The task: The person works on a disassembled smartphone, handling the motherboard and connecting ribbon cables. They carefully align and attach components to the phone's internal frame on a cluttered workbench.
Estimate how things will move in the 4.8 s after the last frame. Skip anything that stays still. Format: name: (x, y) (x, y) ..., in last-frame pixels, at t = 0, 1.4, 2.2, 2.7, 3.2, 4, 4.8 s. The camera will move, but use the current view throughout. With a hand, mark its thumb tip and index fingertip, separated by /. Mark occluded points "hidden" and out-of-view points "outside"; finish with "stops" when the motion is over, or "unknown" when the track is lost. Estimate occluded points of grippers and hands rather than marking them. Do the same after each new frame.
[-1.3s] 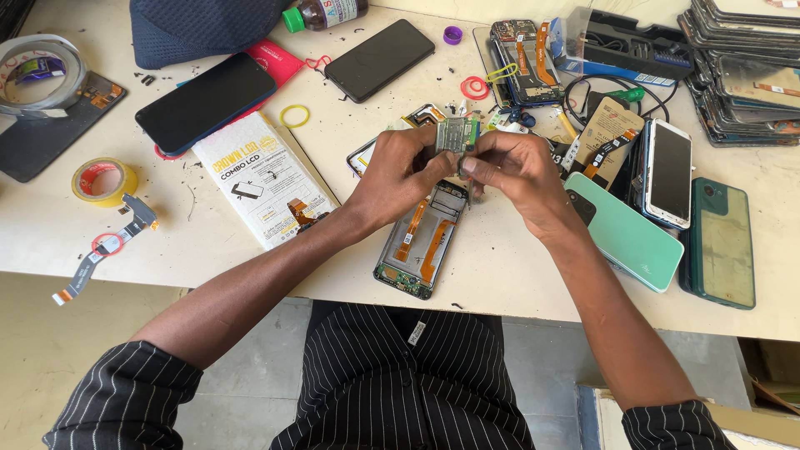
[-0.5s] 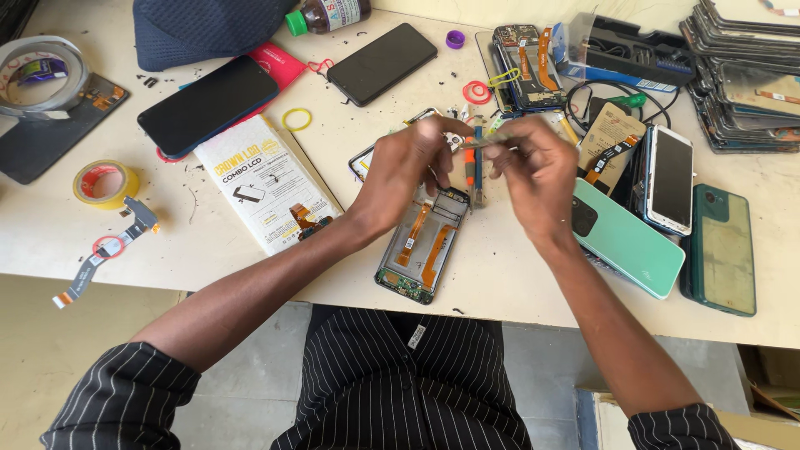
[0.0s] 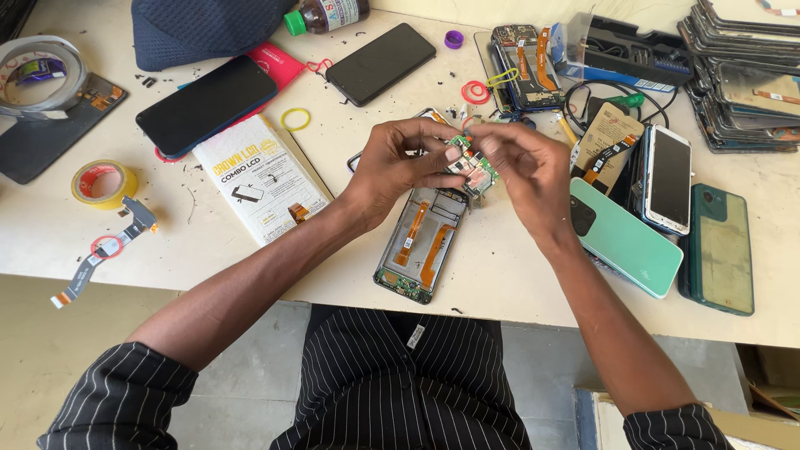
left hand: (453, 154)/(461, 139) (444, 148)/(451, 147) (402, 144)/(415, 120) (409, 170)/(411, 157) (415, 164)/(417, 155) (444, 165)/(434, 126) (421, 204)/(422, 182)
right hand: (483, 141)/(473, 127) (468, 158)/(466, 133) (495, 159)/(485, 138) (502, 168)/(490, 149) (467, 173)/(465, 148) (456, 177)/(452, 161) (442, 197)/(445, 178)

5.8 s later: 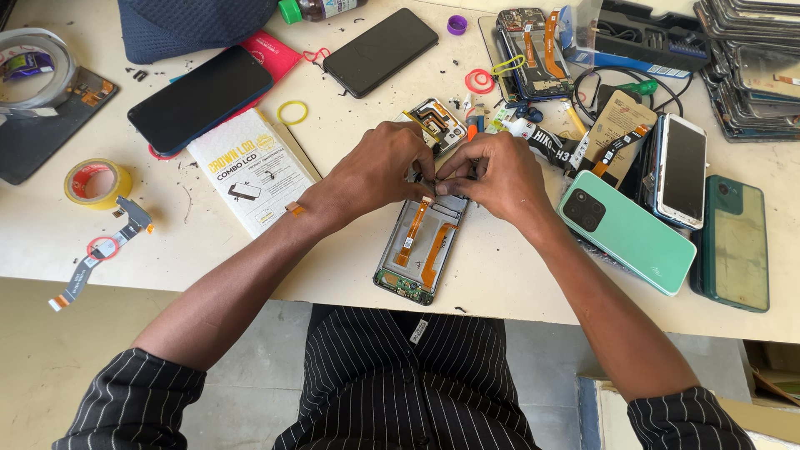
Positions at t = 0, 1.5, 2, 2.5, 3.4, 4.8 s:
opened phone body with white battery: (416, 138) (416, 138) (416, 138) (416, 138) (416, 138) (391, 140)
left hand: (425, 201)/(426, 182) (429, 180)/(427, 179) (425, 180)/(433, 182) (431, 180)/(431, 184) (413, 184)/(404, 106) (404, 117)/(423, 81)
right hand: (440, 194)/(443, 174) (452, 188)/(452, 172) (454, 187)/(454, 174) (456, 188)/(454, 176) (461, 181)/(458, 169) (447, 207)/(441, 190)

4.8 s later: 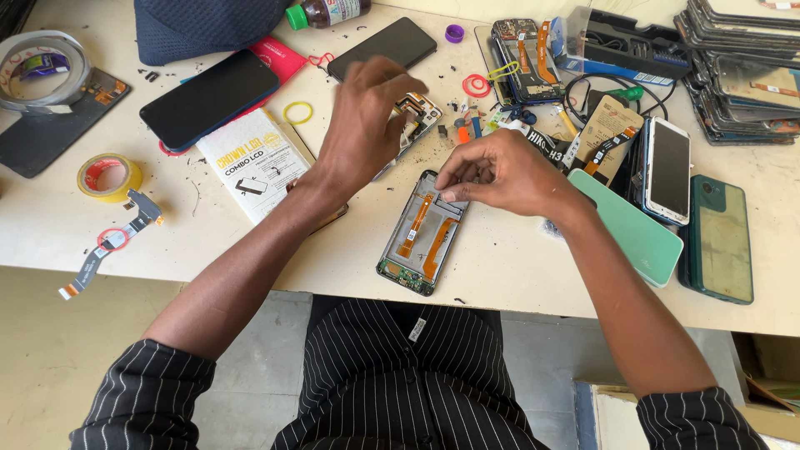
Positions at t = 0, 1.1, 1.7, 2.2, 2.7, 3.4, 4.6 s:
phone frame with orange ribbon cables: (424, 233) (410, 229) (453, 166) (460, 149) (459, 207) (446, 214) (444, 216)
left hand: (409, 115)/(428, 79) (418, 102)/(412, 94) (394, 65)/(414, 72) (440, 132)/(419, 112) (460, 179)/(452, 146) (455, 162)/(452, 152) (454, 177)/(451, 158)
right hand: (449, 201)/(443, 185) (461, 253)/(425, 192) (476, 215)/(479, 139) (467, 212)/(488, 173) (467, 161)/(466, 135) (464, 164)/(464, 147) (490, 156)/(484, 148)

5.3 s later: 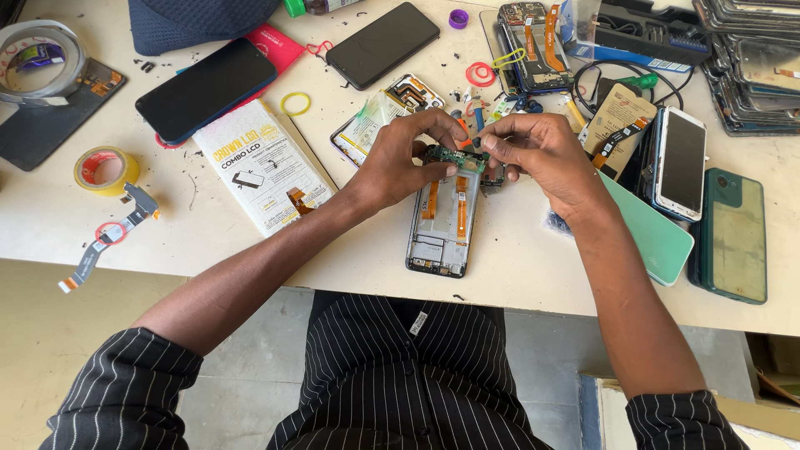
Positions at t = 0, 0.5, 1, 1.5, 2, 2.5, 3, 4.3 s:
left hand: (456, 173)/(461, 143) (460, 158)/(454, 155) (456, 166)/(450, 158) (454, 167)/(452, 159) (461, 166)/(461, 164) stops
right hand: (484, 146)/(481, 142) (468, 148)/(467, 146) (492, 140)/(481, 128) (499, 195)/(491, 178) (472, 161)/(470, 133) (471, 210)/(470, 192) (486, 160)/(484, 152) (470, 161)/(469, 149)

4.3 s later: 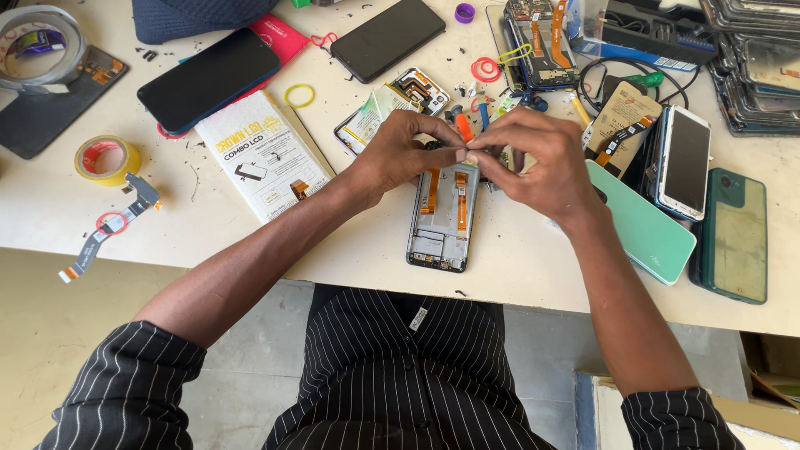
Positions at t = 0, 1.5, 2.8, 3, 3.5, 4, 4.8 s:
right hand: (474, 158)/(474, 145) (469, 160)/(472, 142) (469, 163)/(471, 143) (470, 158)/(473, 144) (477, 147)/(471, 144) (475, 139)/(466, 143) (473, 156)/(472, 150)

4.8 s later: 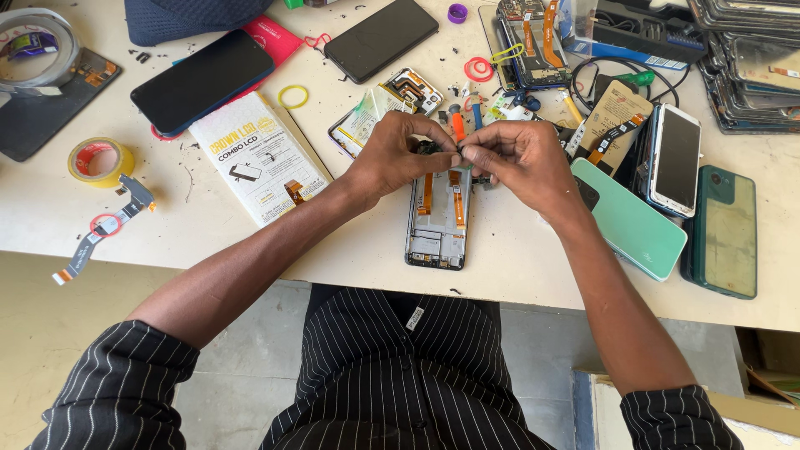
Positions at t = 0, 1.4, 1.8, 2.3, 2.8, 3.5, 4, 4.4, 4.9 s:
phone frame with orange ribbon cables: (439, 205) (454, 211) (454, 211) (452, 211) (446, 211) (451, 211) stops
left hand: (455, 165)/(452, 160) (459, 166)/(459, 124) (459, 168)/(459, 134) (458, 166)/(458, 124) stops

